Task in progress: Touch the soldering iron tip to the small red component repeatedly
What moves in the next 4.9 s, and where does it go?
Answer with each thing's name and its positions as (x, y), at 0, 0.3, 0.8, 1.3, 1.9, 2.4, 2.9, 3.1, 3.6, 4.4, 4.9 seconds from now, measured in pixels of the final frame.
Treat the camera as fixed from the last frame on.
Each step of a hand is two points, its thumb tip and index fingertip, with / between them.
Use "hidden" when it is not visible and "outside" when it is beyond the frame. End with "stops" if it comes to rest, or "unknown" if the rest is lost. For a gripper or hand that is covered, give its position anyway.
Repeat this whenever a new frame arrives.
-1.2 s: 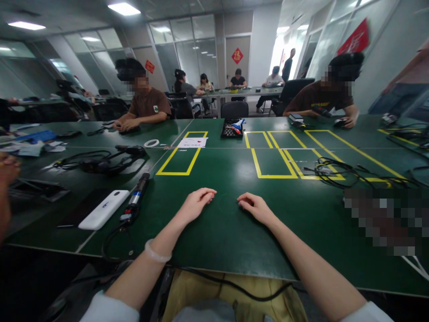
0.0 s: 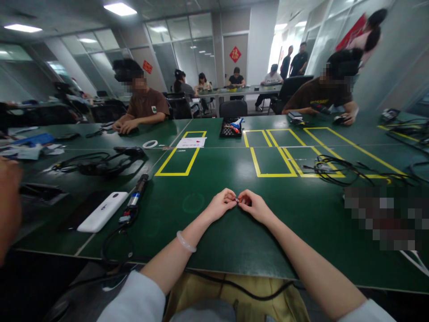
black corded soldering iron with blue label: (135, 197) (135, 197) (133, 197) (146, 194) (225, 187) (231, 186) (230, 185) (210, 186) (151, 194) (140, 196) (140, 196)
left hand: (238, 203)/(236, 198) (216, 206)/(218, 197) (136, 216)/(127, 206) (157, 213)/(150, 201) (229, 209)/(226, 190) (235, 208)/(231, 190) (232, 205)/(226, 186) (210, 206)/(205, 189) (153, 210)/(144, 199) (164, 202)/(162, 201) (237, 201)/(239, 193)

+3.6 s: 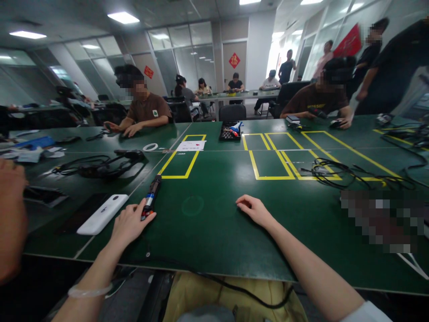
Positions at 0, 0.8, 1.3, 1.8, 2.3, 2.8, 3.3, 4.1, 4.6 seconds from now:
black corded soldering iron with blue label: (151, 196) (142, 197) (142, 197) (142, 197) (142, 197) (142, 197) (141, 200) (228, 186) (234, 185)
left hand: (153, 212)/(144, 201) (164, 204)/(162, 203) (235, 202)/(237, 195) (237, 205)/(234, 203) (235, 207)/(234, 200) (162, 202)/(154, 192) (145, 217)/(135, 208) (232, 207)/(227, 192) (237, 206)/(233, 189)

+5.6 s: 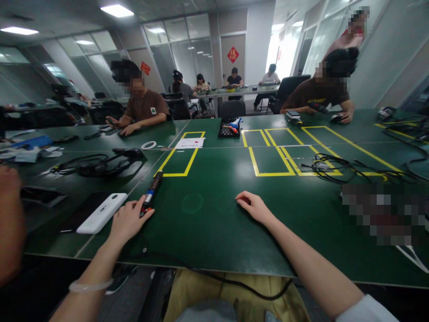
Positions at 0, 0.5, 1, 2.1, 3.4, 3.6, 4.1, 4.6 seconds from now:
black corded soldering iron with blue label: (151, 192) (139, 194) (137, 196) (137, 196) (141, 195) (158, 191) (225, 183) (233, 183)
left hand: (151, 208)/(143, 197) (138, 209)/(132, 212) (229, 193)/(232, 191) (236, 198)/(234, 197) (147, 213)/(139, 202) (165, 209)/(156, 198) (227, 204)/(223, 189) (234, 205)/(231, 189)

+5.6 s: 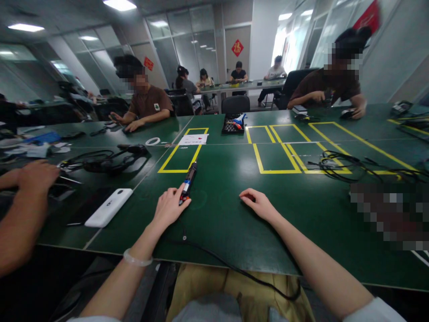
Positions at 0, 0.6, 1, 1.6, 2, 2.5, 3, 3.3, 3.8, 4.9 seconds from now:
black corded soldering iron with blue label: (188, 183) (152, 188) (152, 189) (152, 189) (152, 189) (152, 189) (152, 189) (152, 189) (152, 189) (235, 182)
left hand: (188, 199)/(184, 185) (152, 203)/(145, 194) (169, 190)/(169, 190) (244, 196)/(243, 188) (240, 190)/(240, 196) (242, 197)/(239, 194) (235, 196)/(235, 192) (191, 195)/(190, 189) (153, 208)/(147, 196) (239, 207)/(235, 186)

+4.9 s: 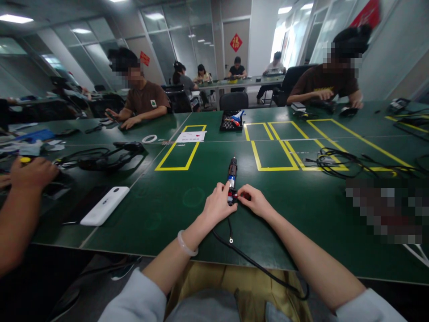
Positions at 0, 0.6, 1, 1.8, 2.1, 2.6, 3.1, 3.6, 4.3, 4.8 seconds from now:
black corded soldering iron with blue label: (231, 180) (231, 177) (203, 181) (143, 186) (140, 189) stops
left hand: (236, 204)/(232, 183) (236, 198)/(230, 180) (204, 201)/(199, 185) (143, 204)/(137, 200) (167, 190)/(166, 189) (240, 193)/(241, 186) (236, 192)/(236, 195) (238, 197)/(235, 193) (236, 202)/(236, 193) (152, 201)/(146, 189)

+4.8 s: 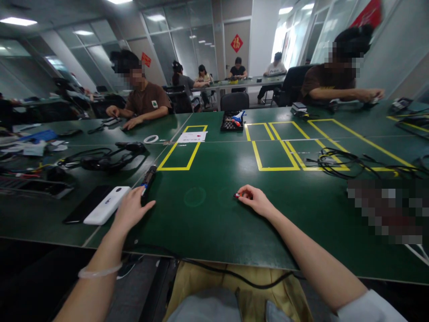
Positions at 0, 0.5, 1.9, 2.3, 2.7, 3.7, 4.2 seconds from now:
black corded soldering iron with blue label: (143, 187) (152, 187) (233, 178) (206, 182) (153, 187) (143, 188) (143, 188)
left hand: (155, 200)/(148, 188) (159, 204)/(151, 195) (239, 197)/(231, 182) (208, 201)/(203, 185) (157, 200)/(149, 189) (236, 189)/(236, 183) (239, 193)/(236, 194)

